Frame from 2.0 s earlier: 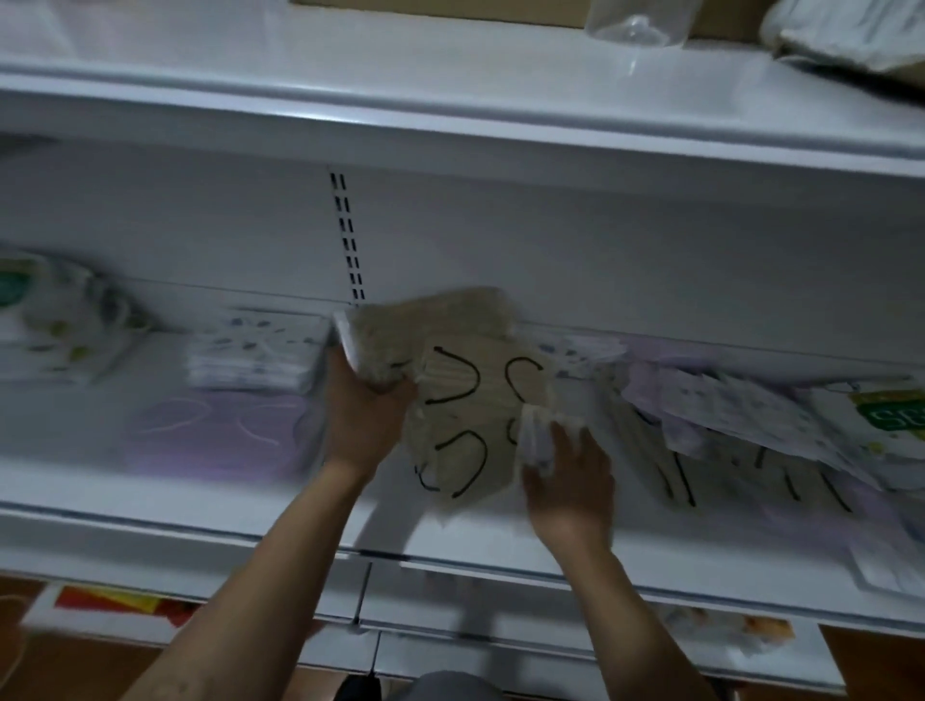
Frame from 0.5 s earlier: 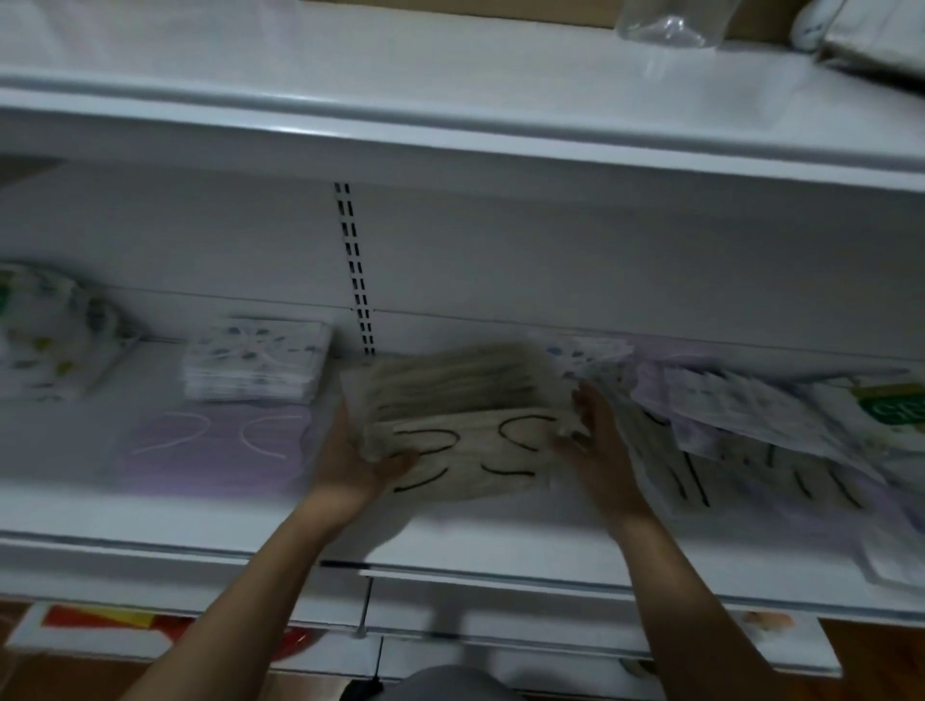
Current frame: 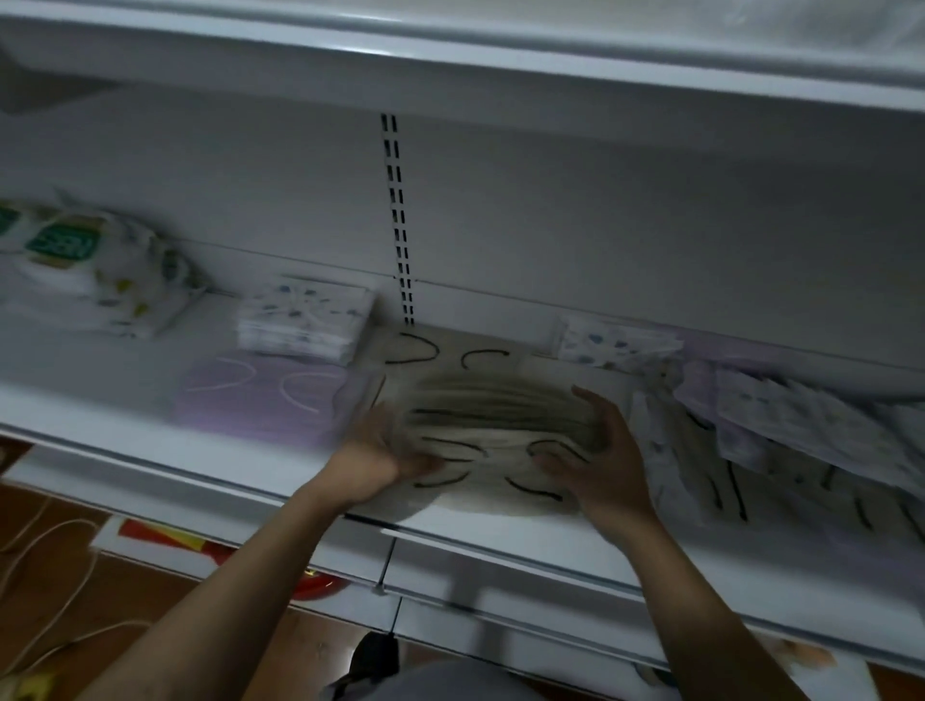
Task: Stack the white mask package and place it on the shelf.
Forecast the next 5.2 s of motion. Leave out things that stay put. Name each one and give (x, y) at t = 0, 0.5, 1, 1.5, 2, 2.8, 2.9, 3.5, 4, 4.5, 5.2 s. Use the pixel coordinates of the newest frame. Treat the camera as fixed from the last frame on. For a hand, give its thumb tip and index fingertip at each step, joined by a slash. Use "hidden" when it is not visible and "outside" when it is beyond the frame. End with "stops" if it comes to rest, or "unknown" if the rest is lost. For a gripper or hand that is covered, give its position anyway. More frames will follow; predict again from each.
stack of beige mask packs: (491, 438) (527, 424) (536, 387) (558, 406) (570, 406) (500, 400) (500, 390) (463, 337) (457, 343) (450, 345) (466, 347)
left hand: (451, 471)/(435, 411) (483, 451)/(459, 405) (513, 415)/(508, 358) (572, 438)/(527, 364) (573, 442)/(536, 369) (511, 395)/(502, 393) (489, 373)/(467, 379) (419, 385)/(415, 379) (404, 364)/(403, 354) (402, 379)/(359, 312) (438, 391)/(464, 310)
right hand: (528, 458)/(566, 389) (563, 471)/(612, 395) (535, 448)/(584, 292) (551, 411)/(577, 370) (541, 422)/(560, 397) (540, 420)/(564, 398) (535, 404)/(573, 389) (492, 337)/(541, 337) (506, 328)/(553, 343) (500, 350)/(560, 329) (496, 364)/(555, 335)

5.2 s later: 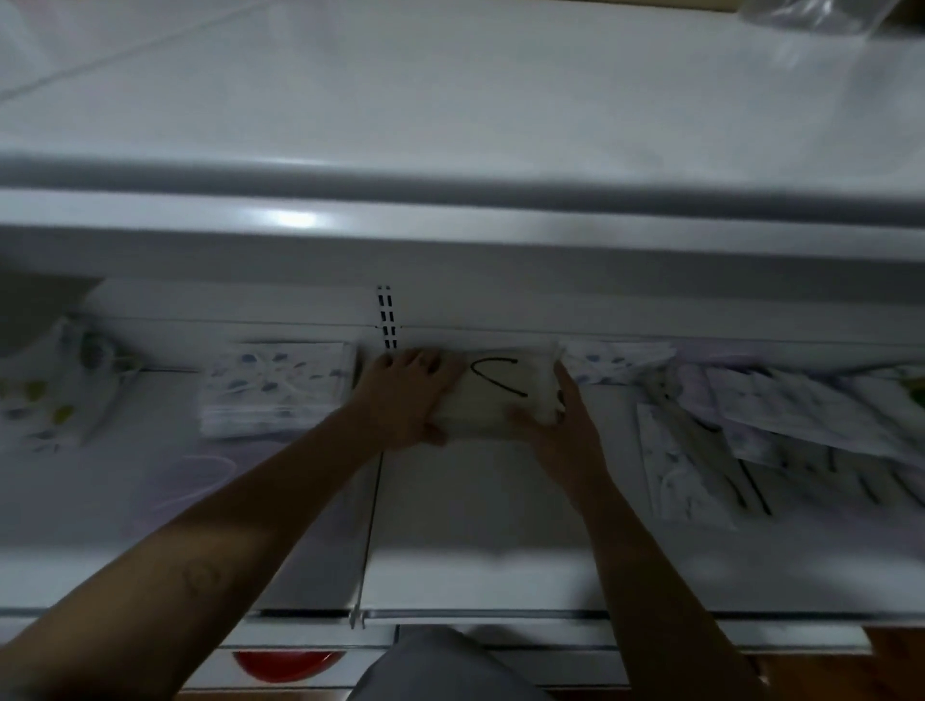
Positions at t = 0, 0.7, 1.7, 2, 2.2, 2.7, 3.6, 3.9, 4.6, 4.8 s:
stack of beige mask packs: (470, 390) (476, 390) (580, 455) (577, 453) (557, 458) (550, 456) (472, 378) (470, 382) (474, 383) (477, 389)
left hand: (448, 443)/(460, 350) (477, 456)/(458, 355) (540, 498)/(505, 408) (541, 486)/(512, 409) (525, 524)/(486, 410) (531, 516)/(479, 422) (426, 363)/(398, 367) (423, 359)/(373, 350) (535, 401)/(527, 366) (654, 478)/(611, 440)
right hand: (509, 405)/(558, 362) (483, 385)/(493, 390) (642, 517)/(648, 467) (639, 504)/(657, 431) (627, 513)/(635, 441) (595, 505)/(627, 441) (514, 366)/(546, 368) (517, 358)/(545, 360) (623, 437)/(635, 412) (676, 513)/(664, 496)

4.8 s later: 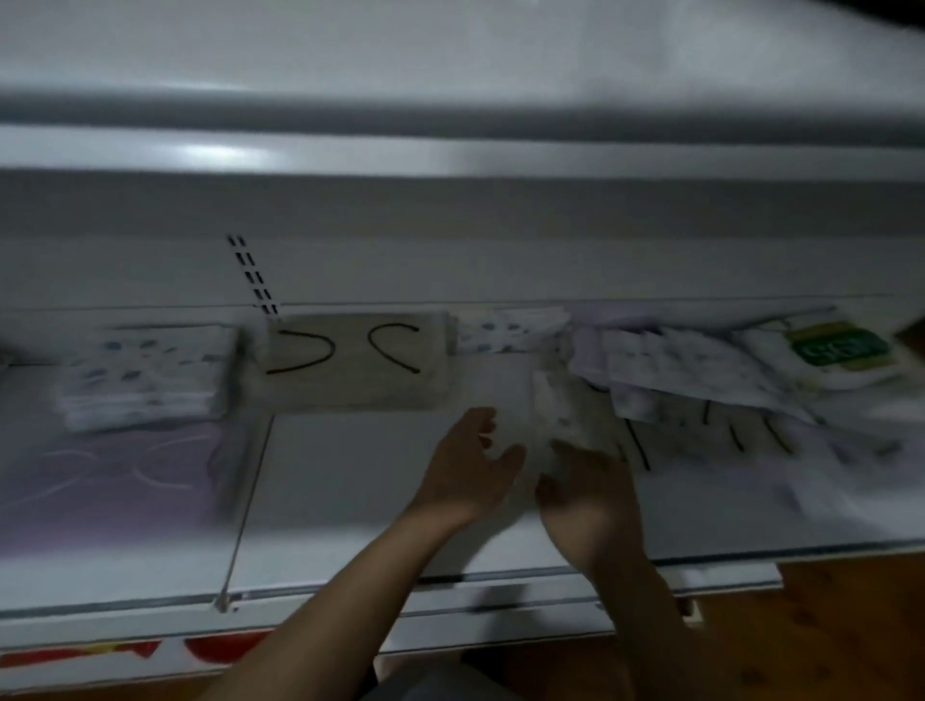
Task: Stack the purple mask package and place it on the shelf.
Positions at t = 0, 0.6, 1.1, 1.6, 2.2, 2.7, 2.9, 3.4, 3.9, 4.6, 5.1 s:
white patterned mask packs: (556, 419) (489, 451) (469, 469) (521, 465) (484, 442) (550, 454) (543, 456) (568, 461) (531, 478) (494, 432) (513, 420)
white patterned mask pack: (509, 331) (509, 331) (497, 340) (529, 464) hidden hidden hidden hidden hidden hidden hidden
bunch of white patterned mask packs: (694, 370) (694, 370) (694, 370) (694, 370) (694, 370) (673, 369) (668, 360) (626, 339) (533, 479) hidden hidden
left hand: (525, 442)/(495, 407) (459, 444)/(468, 462) (436, 453)/(441, 476) (504, 419)/(523, 428) (484, 461)/(472, 437) (552, 458)/(542, 425) (542, 461)/(536, 431) (554, 455)/(567, 447) (548, 464)/(541, 450) (520, 456)/(492, 422) (522, 447)/(498, 400)
right hand: (551, 474)/(547, 459) (519, 376)/(523, 327) (521, 350)/(520, 337) (533, 450)/(535, 457) (506, 471)/(515, 442) (636, 387)/(674, 350) (666, 353)/(680, 352) (692, 359)/(674, 348) (578, 509)/(532, 493) (521, 454)/(532, 413) (518, 448)/(545, 401)

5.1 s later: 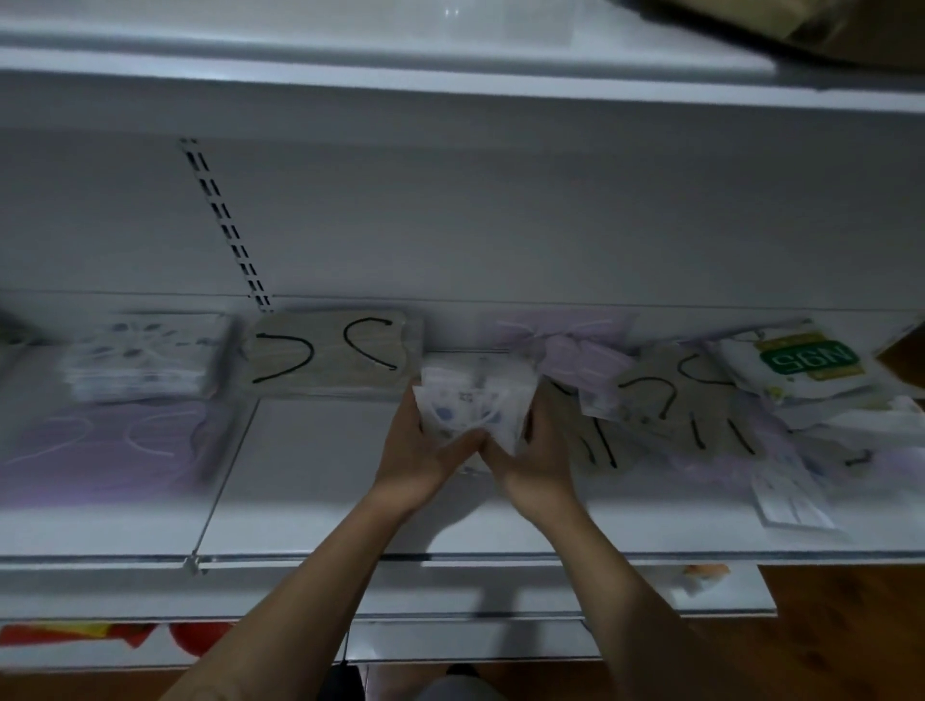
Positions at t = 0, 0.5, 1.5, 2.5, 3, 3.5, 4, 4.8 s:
stack of beige mask packs: (330, 351) (330, 351) (330, 351) (330, 351) (330, 351) (323, 384) (315, 352) (328, 366)
white patterned mask packs: (474, 408) (453, 391) (104, 327) (134, 333) (141, 338) stops
left hand: (481, 433)/(459, 387) (466, 404)/(443, 368) (21, 329)/(16, 330) (89, 332)/(62, 310) (99, 378)/(92, 336) (296, 492)/(295, 461) (332, 413)/(332, 412) (327, 365)/(336, 369)
right hand: (477, 434)/(502, 388) (453, 405)/(474, 363) (153, 319)/(192, 283) (152, 311)/(212, 290) (291, 440)/(324, 389) (360, 444)/(354, 377) (350, 395)/(365, 337) (346, 351)/(365, 351)

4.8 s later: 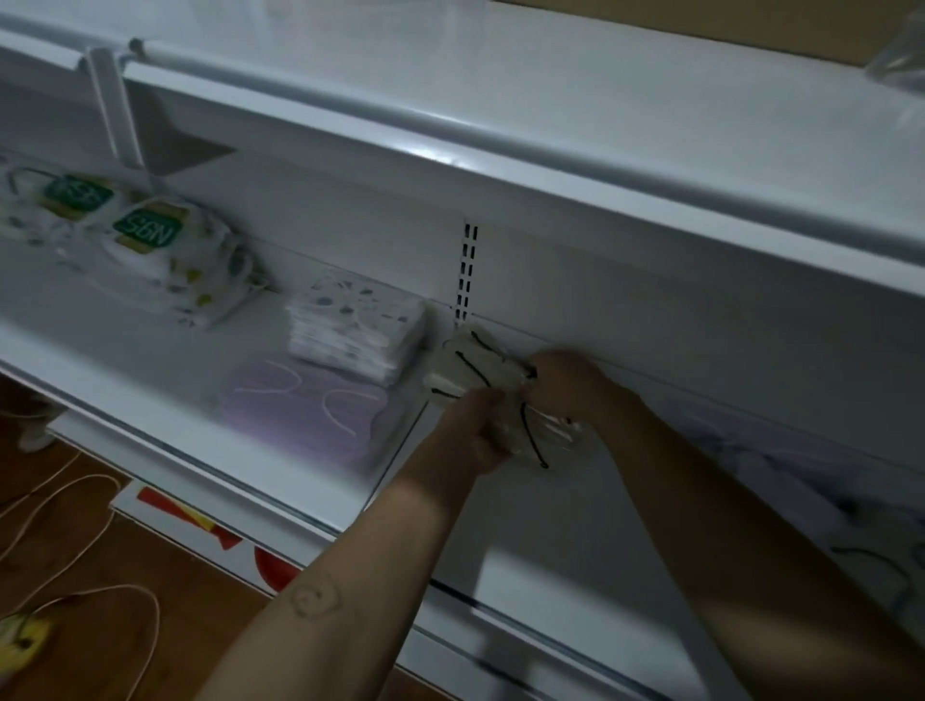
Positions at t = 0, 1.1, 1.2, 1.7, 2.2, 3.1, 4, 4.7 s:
stack of beige mask packs: (499, 397) (537, 462) (553, 462) (584, 473) (591, 470) (594, 456) (547, 439) (547, 443)
left hand: (505, 399)/(505, 402) (564, 454)/(520, 415) (570, 465)/(543, 414) (573, 506)/(551, 435) (589, 508)/(553, 402) (614, 479)/(569, 405) (536, 421)/(508, 403) (510, 407)/(474, 403)
right hand: (523, 391)/(538, 395) (540, 482)/(565, 439) (548, 483)/(586, 425) (561, 501)/(608, 453) (561, 507)/(620, 440) (563, 482)/(587, 429) (572, 470)/(600, 454) (579, 440)/(584, 429)

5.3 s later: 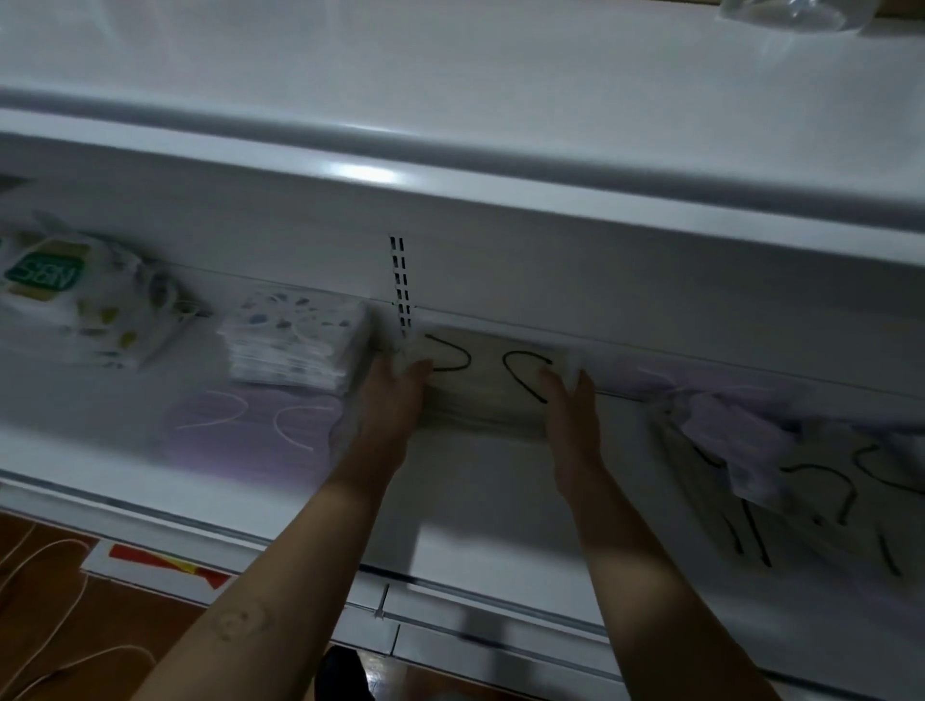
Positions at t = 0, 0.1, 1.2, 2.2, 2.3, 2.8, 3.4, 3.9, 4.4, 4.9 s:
purple mask pack: (737, 438) (737, 438) (737, 438) (737, 438) (737, 438) (737, 438) (751, 444) (739, 406) (662, 446) (619, 484)
left hand: (428, 357)/(402, 350) (425, 357)/(406, 347) (440, 403)/(419, 362) (454, 450)/(447, 440) (461, 462)/(456, 446) (627, 525)/(621, 484) (735, 445)/(735, 453) (752, 400)/(740, 413) (699, 448)/(666, 440) (632, 474)/(613, 465)
right hand: (542, 372)/(573, 364) (537, 370)/(570, 359) (506, 420)/(520, 374) (486, 452)/(496, 435) (502, 474)/(505, 447) (739, 584)/(773, 558) (801, 515)/(828, 477) (841, 530)/(842, 500) (691, 470)/(695, 432) (697, 424)/(704, 381)

